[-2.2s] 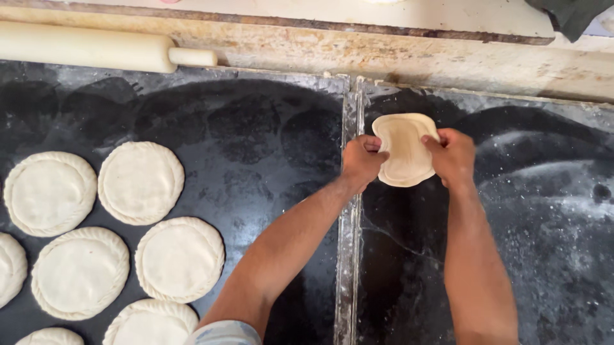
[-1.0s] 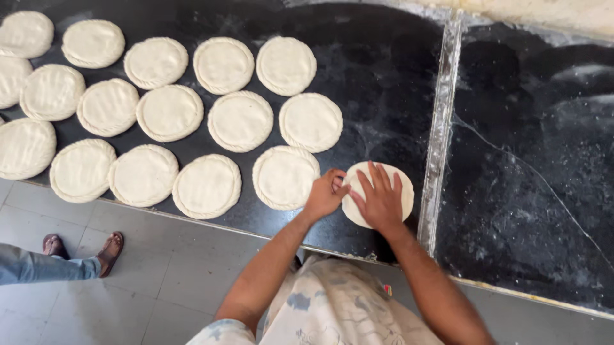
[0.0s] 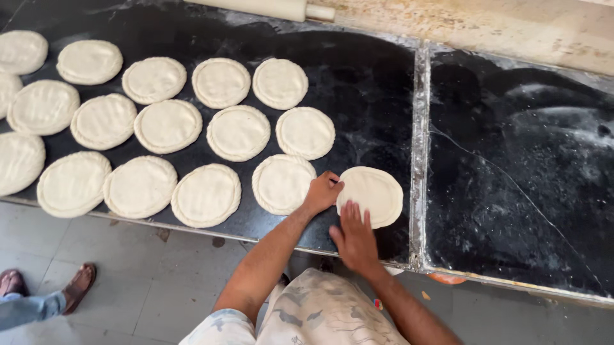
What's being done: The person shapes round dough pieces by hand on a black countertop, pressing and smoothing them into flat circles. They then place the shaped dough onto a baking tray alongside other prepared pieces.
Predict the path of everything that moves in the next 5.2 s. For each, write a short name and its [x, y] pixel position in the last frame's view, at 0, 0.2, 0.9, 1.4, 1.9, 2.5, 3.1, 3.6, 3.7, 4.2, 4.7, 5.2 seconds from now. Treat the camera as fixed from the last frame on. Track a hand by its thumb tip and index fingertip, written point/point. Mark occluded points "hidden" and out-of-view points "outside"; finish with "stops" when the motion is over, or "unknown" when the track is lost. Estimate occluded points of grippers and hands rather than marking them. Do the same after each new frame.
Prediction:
left hand: [342, 184]/[337, 181] [352, 184]/[346, 173] [369, 187]/[375, 172] [341, 167]/[353, 159] [341, 163]/[349, 155] [371, 192]/[362, 166] [368, 184]/[367, 167] [385, 175]/[380, 171] [385, 172]/[381, 170] [384, 170]/[381, 166] [388, 199]/[390, 178] [387, 195]/[394, 183]
right hand: [333, 228]/[343, 204] [346, 234]/[352, 211] [384, 195]/[387, 192] [357, 183]/[367, 170] [345, 190]/[353, 172] [344, 233]/[351, 212] [387, 190]/[391, 191] [390, 177]/[391, 173] [393, 185]/[390, 177] [399, 194]/[393, 183] [395, 201]/[395, 189] [396, 210]/[396, 195]

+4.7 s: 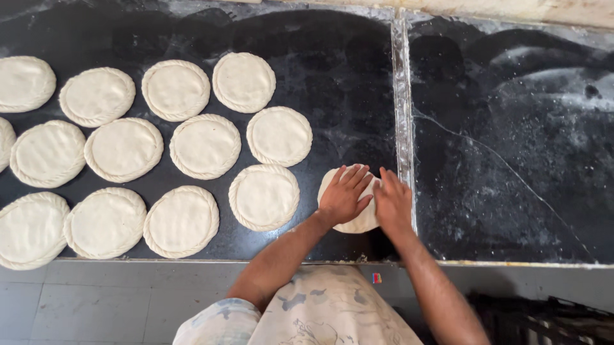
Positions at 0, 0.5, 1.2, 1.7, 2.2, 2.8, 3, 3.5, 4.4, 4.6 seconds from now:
left hand: [370, 198]/[370, 175] [368, 195]/[375, 180] [363, 192]/[370, 178] [363, 189]/[369, 173] [362, 186]/[368, 170] [362, 188]/[368, 172] stops
right hand: [377, 196]/[377, 183] [379, 205]/[377, 188] [379, 197]/[381, 188] [380, 201]/[383, 193] [379, 203]/[383, 199] [376, 211]/[381, 206] [365, 217]/[369, 203] [366, 222]/[369, 208] [362, 230]/[369, 215] [369, 223]/[375, 217]

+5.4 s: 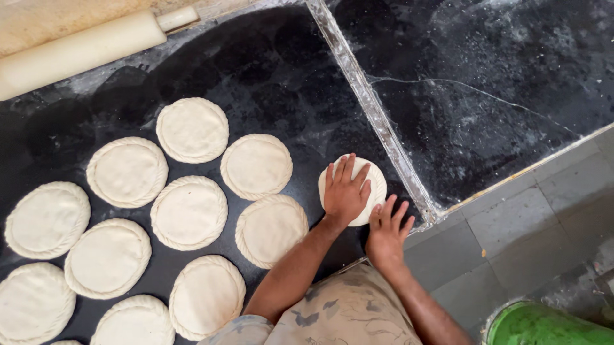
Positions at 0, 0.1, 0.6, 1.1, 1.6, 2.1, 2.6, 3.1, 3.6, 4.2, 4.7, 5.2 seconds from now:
round flat dough piece: [353, 192] [354, 191] [353, 192] [356, 199] [377, 198] [356, 193] [354, 190] [354, 189] [351, 184] [352, 187] [353, 193] [350, 193]
left hand: [369, 183]/[368, 165] [369, 183]/[368, 165] [365, 171]/[359, 152] [360, 197]/[363, 178] [372, 208]/[345, 190] [370, 189]/[336, 176] [369, 189]/[336, 173] [369, 187]/[336, 171] [368, 185]/[335, 170] [370, 185]/[338, 169] [372, 191]/[339, 174] [371, 193]/[338, 176]
right hand: [377, 226]/[377, 208] [385, 216]/[386, 204] [372, 236]/[373, 214] [364, 201]/[375, 175] [384, 175]/[361, 149] [343, 159]/[332, 155] [348, 156]/[343, 153] [352, 152]/[345, 150] [354, 150]/[349, 148] [367, 160]/[359, 156] [374, 168]/[364, 160] [376, 171]/[366, 165]

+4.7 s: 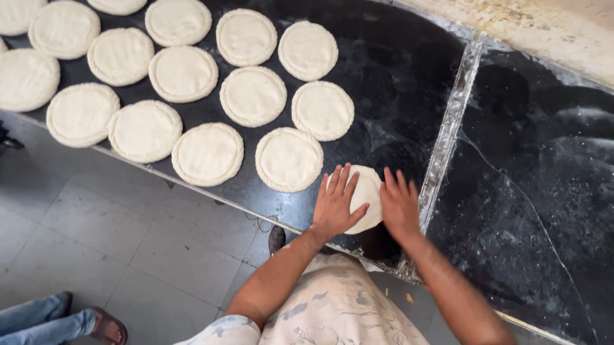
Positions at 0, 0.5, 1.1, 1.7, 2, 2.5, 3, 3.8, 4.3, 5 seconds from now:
left hand: [367, 207]/[355, 173] [364, 208]/[353, 173] [360, 212]/[354, 176] [357, 211]/[352, 176] [356, 211]/[352, 176] [354, 212]/[351, 177] [353, 211]/[350, 177] [353, 208]/[350, 174] [353, 211]/[350, 176] [354, 202]/[353, 172]
right hand: [384, 200]/[382, 189] [383, 203]/[381, 193] [383, 222]/[377, 202] [382, 215]/[381, 202] [374, 224]/[377, 211] [369, 234]/[375, 219] [364, 235]/[370, 222] [365, 224]/[369, 223] [361, 227]/[368, 228] [343, 237]/[352, 230]

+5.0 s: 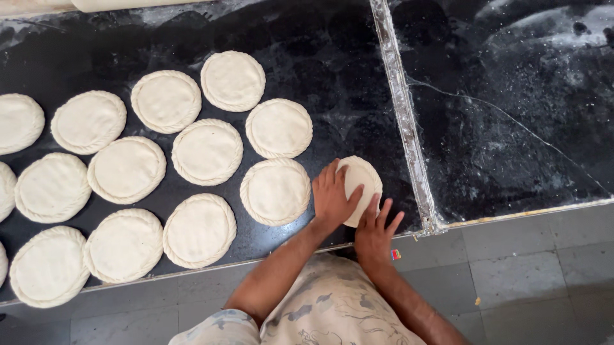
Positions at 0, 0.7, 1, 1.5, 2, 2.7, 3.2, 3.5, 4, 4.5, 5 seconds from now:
round flat dough piece: [352, 191] [359, 210] [371, 215] [364, 205] [363, 203] [363, 202] [363, 204] [365, 204] [361, 206] stops
left hand: [361, 187]/[344, 162] [355, 210]/[363, 187] [366, 218]/[354, 190] [359, 209]/[333, 194] [358, 203]/[337, 191] [358, 205]/[339, 192] [353, 206]/[337, 194] [357, 210]/[342, 196] [355, 211]/[340, 196] stops
right hand: [368, 221]/[371, 211] [360, 215]/[374, 182] [379, 202]/[365, 168] [364, 174]/[352, 167] [388, 180]/[369, 174] [379, 176]/[371, 168] [383, 179]/[375, 172] [398, 193]/[382, 183] [397, 199]/[381, 187] [397, 207]/[383, 192] [394, 209]/[381, 194]

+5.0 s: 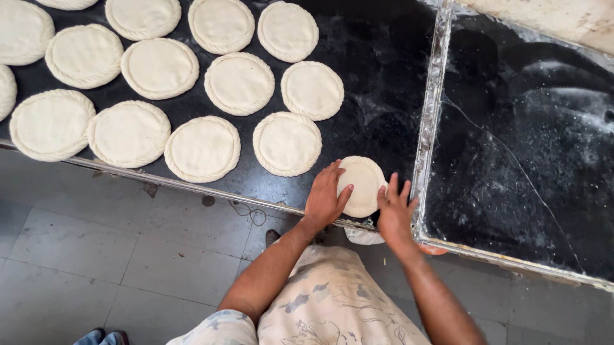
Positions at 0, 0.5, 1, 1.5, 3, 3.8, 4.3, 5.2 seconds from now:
left hand: [350, 187]/[343, 168] [350, 186]/[343, 169] [351, 187]/[344, 169] [350, 187]/[343, 170] [351, 186]/[345, 169] [350, 186]/[343, 168] [349, 185]/[343, 167] [338, 176]/[338, 161]
right hand: [385, 206]/[380, 188] [382, 210]/[379, 194] [385, 211]/[381, 197] [383, 211]/[381, 200] [376, 220]/[376, 207] [370, 217]/[375, 209] [374, 224]/[371, 203] [352, 156]/[359, 150]

